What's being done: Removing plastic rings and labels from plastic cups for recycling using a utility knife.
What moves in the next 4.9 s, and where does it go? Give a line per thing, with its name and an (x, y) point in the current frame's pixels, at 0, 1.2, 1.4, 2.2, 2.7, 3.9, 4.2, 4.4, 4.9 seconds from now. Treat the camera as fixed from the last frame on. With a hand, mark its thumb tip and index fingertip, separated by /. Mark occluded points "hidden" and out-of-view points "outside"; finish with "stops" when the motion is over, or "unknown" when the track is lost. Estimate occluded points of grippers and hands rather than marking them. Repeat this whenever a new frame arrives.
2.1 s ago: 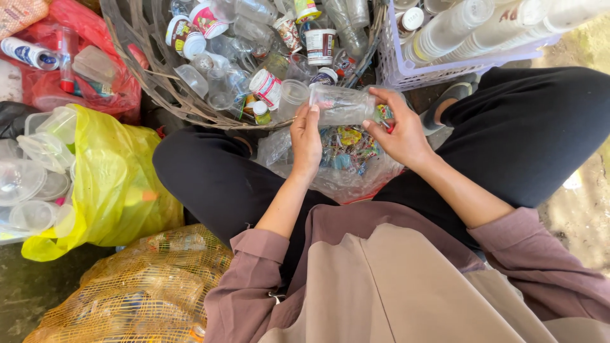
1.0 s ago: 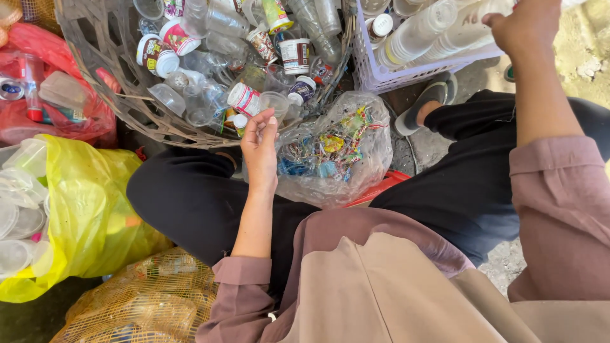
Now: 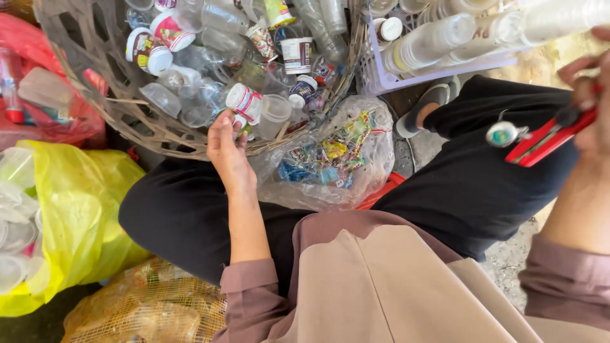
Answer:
red utility knife: hidden (386, 92) (390, 90) (365, 128) hidden hidden hidden hidden hidden
clear plastic cup: (225, 16) (206, 49) (190, 27) (303, 127) (293, 164) (289, 150) (298, 157) (299, 157) (305, 158)
left hand: (226, 122)/(227, 113) (220, 69)/(216, 81) (206, 52)/(212, 64) (326, 150)/(284, 91) (325, 179)/(294, 131) (325, 158)/(285, 123) (333, 165)/(291, 132) (335, 165)/(293, 130) (336, 173)/(301, 130)

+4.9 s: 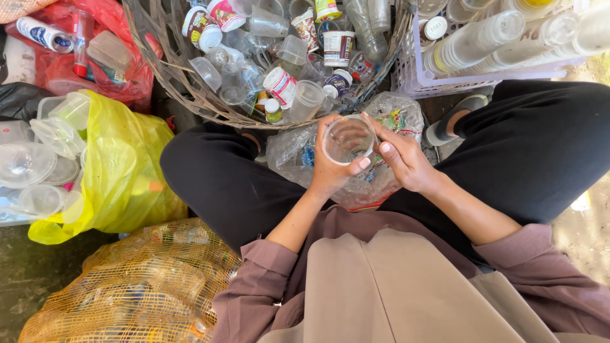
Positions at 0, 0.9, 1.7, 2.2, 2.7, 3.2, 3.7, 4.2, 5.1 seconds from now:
clear plastic cup: (348, 140) (347, 141) (341, 129) (350, 134) (351, 137) (342, 127) stops
left hand: (372, 163)/(343, 118) (367, 167)/(341, 125) (368, 143)/(336, 110) (376, 154)/(345, 113) (376, 162)/(352, 116) (372, 146)/(337, 105) (370, 146)/(336, 108) (369, 148)/(331, 111) (374, 150)/(343, 107)
right hand: (384, 145)/(364, 120) (384, 140)/(362, 131) (371, 141)/(362, 114) (382, 136)/(363, 112) (383, 130)/(359, 114) (378, 142)/(363, 112) (376, 138)/(361, 112) (377, 128)/(357, 104) (378, 136)/(360, 112)

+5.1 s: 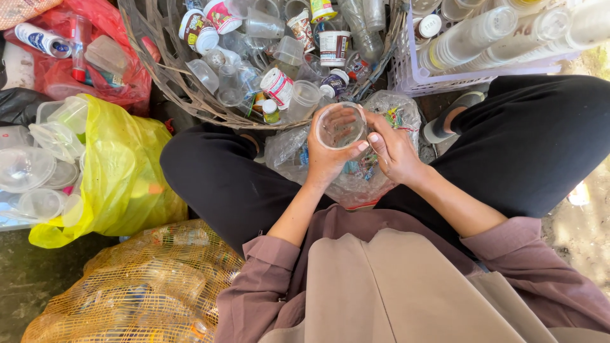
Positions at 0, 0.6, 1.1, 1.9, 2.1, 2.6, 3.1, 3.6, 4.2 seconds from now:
right hand: (375, 133)/(356, 110) (382, 122)/(359, 105) (376, 136)/(364, 105) (375, 132)/(360, 107) (378, 132)/(359, 104) (377, 138)/(362, 112) (377, 137)/(363, 109) (377, 131)/(360, 112) (379, 131)/(359, 111)

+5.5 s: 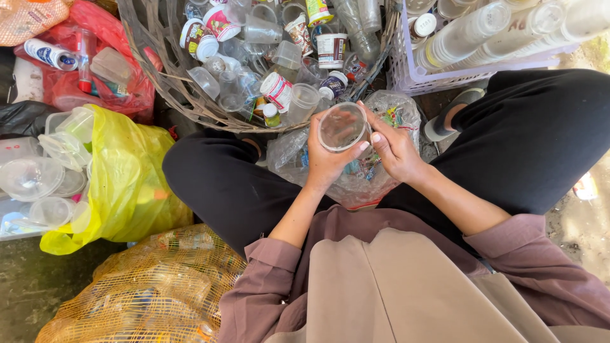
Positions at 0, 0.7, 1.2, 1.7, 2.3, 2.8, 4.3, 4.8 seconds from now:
red utility knife: hidden hidden hidden hidden hidden hidden (355, 139) (393, 146)
clear plastic cup: (341, 128) (341, 132) (341, 135) (341, 138) (344, 144) (340, 131) (329, 127) (329, 132)
left hand: (370, 146)/(336, 112) (368, 156)/(343, 109) (365, 157)/(344, 112) (360, 163)/(339, 117) (357, 172)/(346, 120) (353, 159)/(337, 110) (335, 138)/(329, 103) (335, 139)/(331, 107)
right hand: (376, 134)/(360, 109) (376, 134)/(357, 108) (374, 137)/(353, 113) (376, 136)/(357, 117) (374, 135)/(357, 113) (377, 125)/(358, 107) (363, 148)/(348, 125) (365, 149)/(352, 137)

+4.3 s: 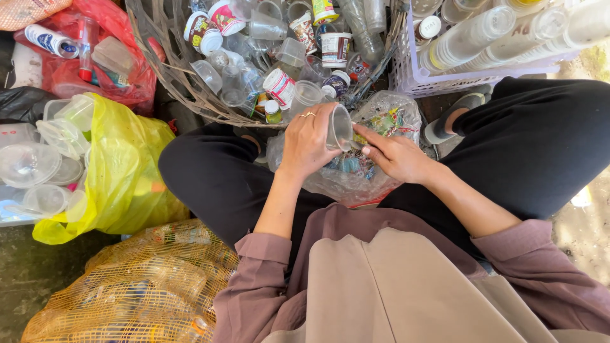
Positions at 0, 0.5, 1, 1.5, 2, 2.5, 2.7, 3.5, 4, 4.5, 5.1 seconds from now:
red utility knife: (360, 141) (398, 149) (402, 147) (405, 147) (407, 148) (405, 146) (404, 148) (410, 148) (408, 150) (406, 152) (409, 149)
clear plastic cup: (335, 128) (335, 132) (338, 138) (339, 141) (338, 145) (336, 140) (333, 135) (337, 139) (337, 139) (340, 134) (337, 140)
left hand: (340, 139)/(337, 104) (340, 140)/(338, 108) (345, 153)/(341, 119) (342, 163)/(340, 124) (342, 170)/(344, 133) (342, 168)/(336, 123) (340, 162)/(335, 121) (344, 169)/(346, 129) (345, 169)/(341, 126) (352, 165)/(343, 116) (342, 169)/(344, 126)
right hand: (368, 150)/(354, 127) (369, 151)/(357, 138) (370, 150)/(358, 135) (371, 151)/(358, 136) (372, 156)/(363, 147) (375, 150)/(356, 125) (371, 147)/(350, 134) (376, 154)/(361, 132) (375, 151)/(363, 141) (373, 147)/(359, 136) (374, 154)/(364, 132)

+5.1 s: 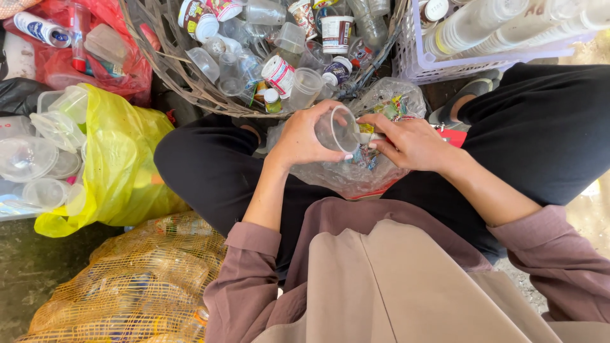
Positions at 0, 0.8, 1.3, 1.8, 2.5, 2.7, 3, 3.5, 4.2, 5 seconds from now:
clear plastic cup: (337, 130) (338, 145) (345, 118) (341, 137) (338, 114) (340, 114) (349, 126) (349, 122) (345, 128) (339, 114)
left hand: (342, 160)/(344, 115) (337, 168)/(349, 143) (347, 136)/(347, 100) (346, 165)/(351, 128) (351, 137)/(348, 102) (360, 141)/(343, 96) (368, 153)/(356, 105) (367, 149)/(355, 102) (354, 153)/(353, 108) (323, 100)/(340, 96)
right hand: (375, 144)/(365, 121) (373, 147)/(364, 124) (375, 128)/(367, 128) (369, 148)/(372, 139) (391, 119)/(372, 103) (383, 125)/(364, 101) (386, 124)/(366, 104) (388, 119)/(366, 105) (376, 137)/(370, 123) (356, 147)/(365, 107)

